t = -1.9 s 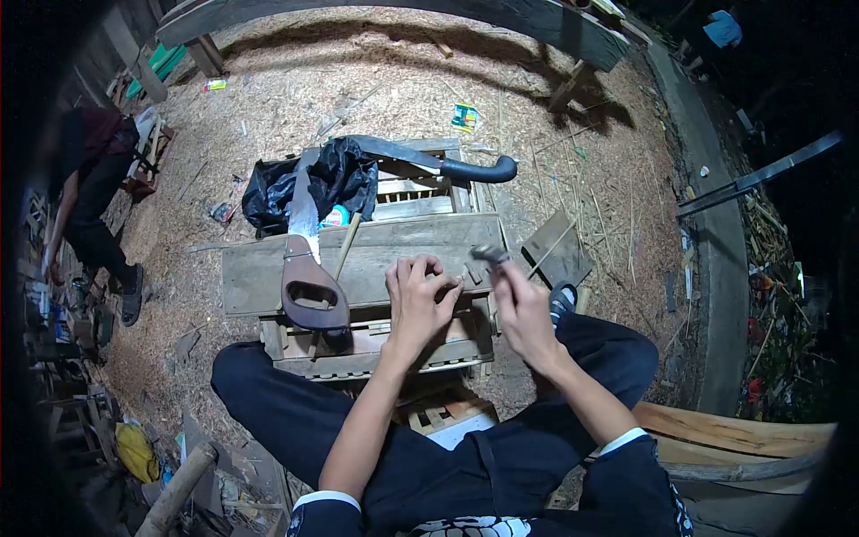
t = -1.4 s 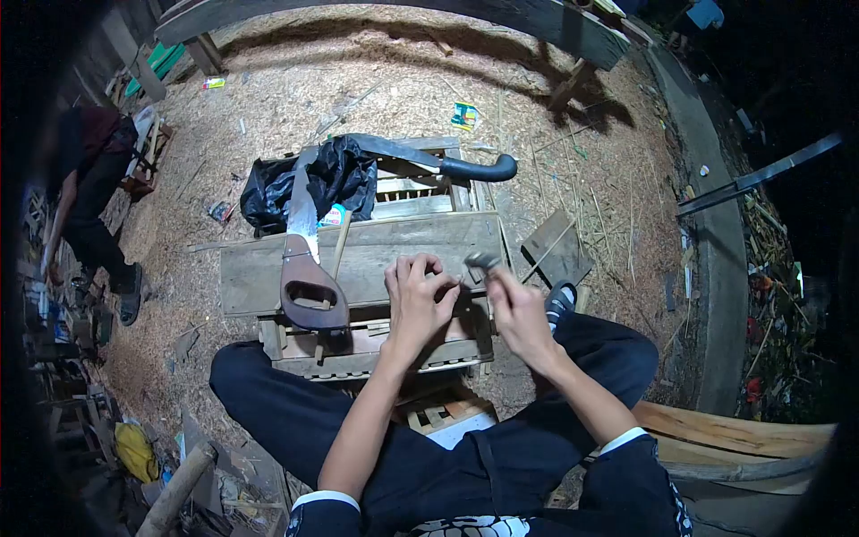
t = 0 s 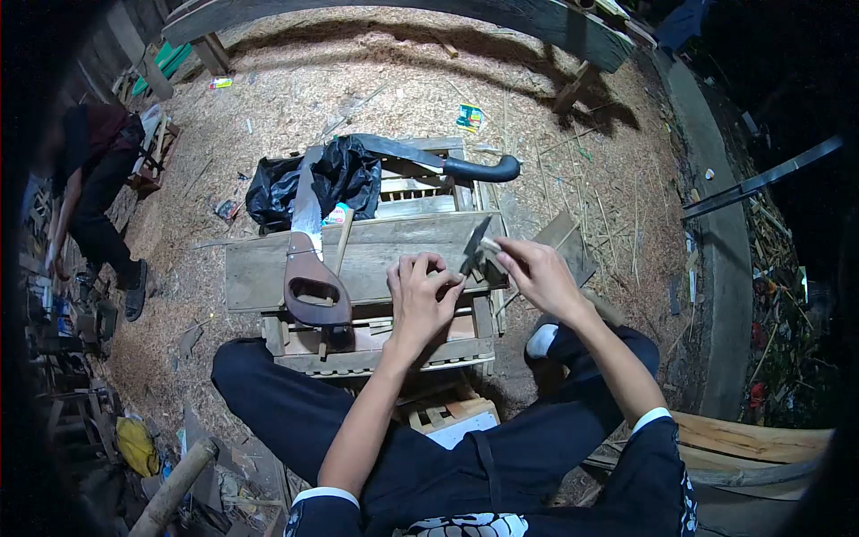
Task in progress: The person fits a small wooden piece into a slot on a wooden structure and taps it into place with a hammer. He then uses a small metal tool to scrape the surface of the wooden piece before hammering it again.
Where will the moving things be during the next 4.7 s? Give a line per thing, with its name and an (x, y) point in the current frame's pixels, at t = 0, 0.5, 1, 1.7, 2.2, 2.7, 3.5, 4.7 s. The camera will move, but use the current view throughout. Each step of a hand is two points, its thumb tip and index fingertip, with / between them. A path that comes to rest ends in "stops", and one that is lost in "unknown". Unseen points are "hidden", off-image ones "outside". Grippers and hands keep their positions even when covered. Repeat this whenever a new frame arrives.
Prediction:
hammer with wooden handle: (481, 246) (491, 229) (493, 236) (478, 252) (479, 256) (479, 256) (483, 244) (515, 236)
right hand: (500, 256)/(496, 239) (501, 257)/(494, 235) (508, 252)/(506, 237) (496, 261)/(492, 247) (496, 269)/(493, 251) (498, 265)/(493, 251) (499, 264)/(495, 242) (525, 255)/(527, 239)

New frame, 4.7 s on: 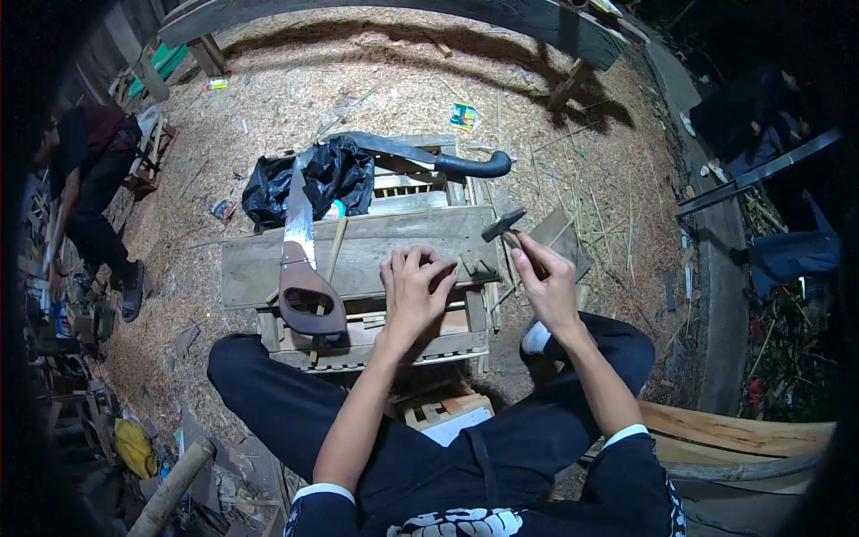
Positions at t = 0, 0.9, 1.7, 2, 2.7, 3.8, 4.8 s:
hammer with wooden handle: (506, 230) (470, 262) stops
right hand: (516, 248)/(519, 232) (492, 290)/(486, 258) (490, 288)/(476, 257) (491, 286)/(482, 256) (488, 291)/(475, 256) (491, 289)/(481, 255) (492, 293)/(483, 260)

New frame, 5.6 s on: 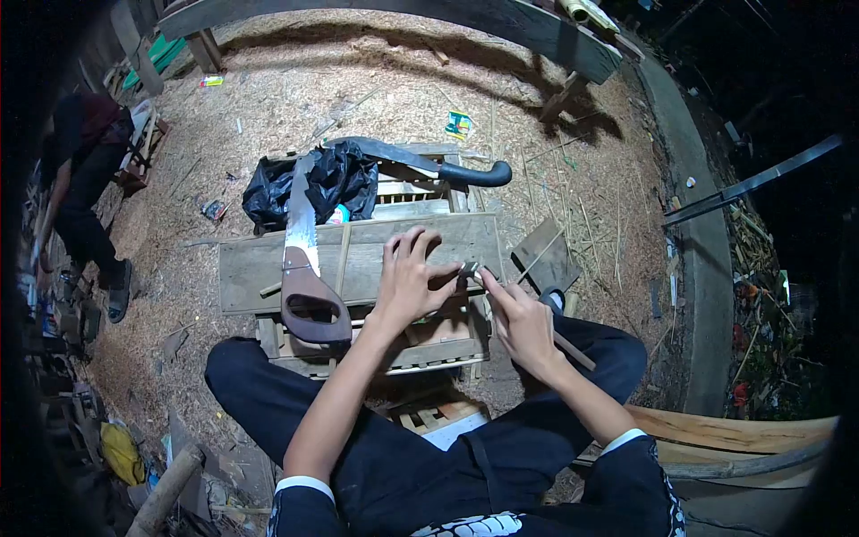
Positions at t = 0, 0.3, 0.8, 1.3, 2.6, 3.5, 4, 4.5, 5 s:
hammer with wooden handle: (472, 271) (476, 268) (474, 268) (473, 269) (498, 271) (493, 252) (478, 266) (480, 264) (494, 251)
right hand: (498, 304)/(484, 268) (497, 297)/(488, 262) (495, 299)/(484, 264) (494, 301)/(485, 265) (500, 293)/(501, 260) (498, 281)/(496, 251) (492, 289)/(489, 260) (495, 290)/(490, 258) (505, 278)/(506, 250)

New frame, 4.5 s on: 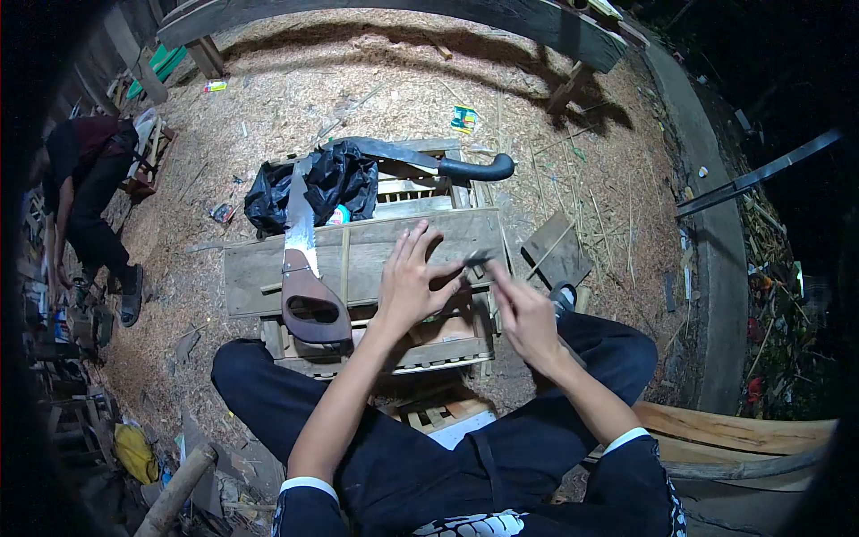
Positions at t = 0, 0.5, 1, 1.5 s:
hammer with wooden handle: (481, 262) (495, 248) stops
right hand: (497, 288)/(491, 256) (507, 276)/(507, 247) stops

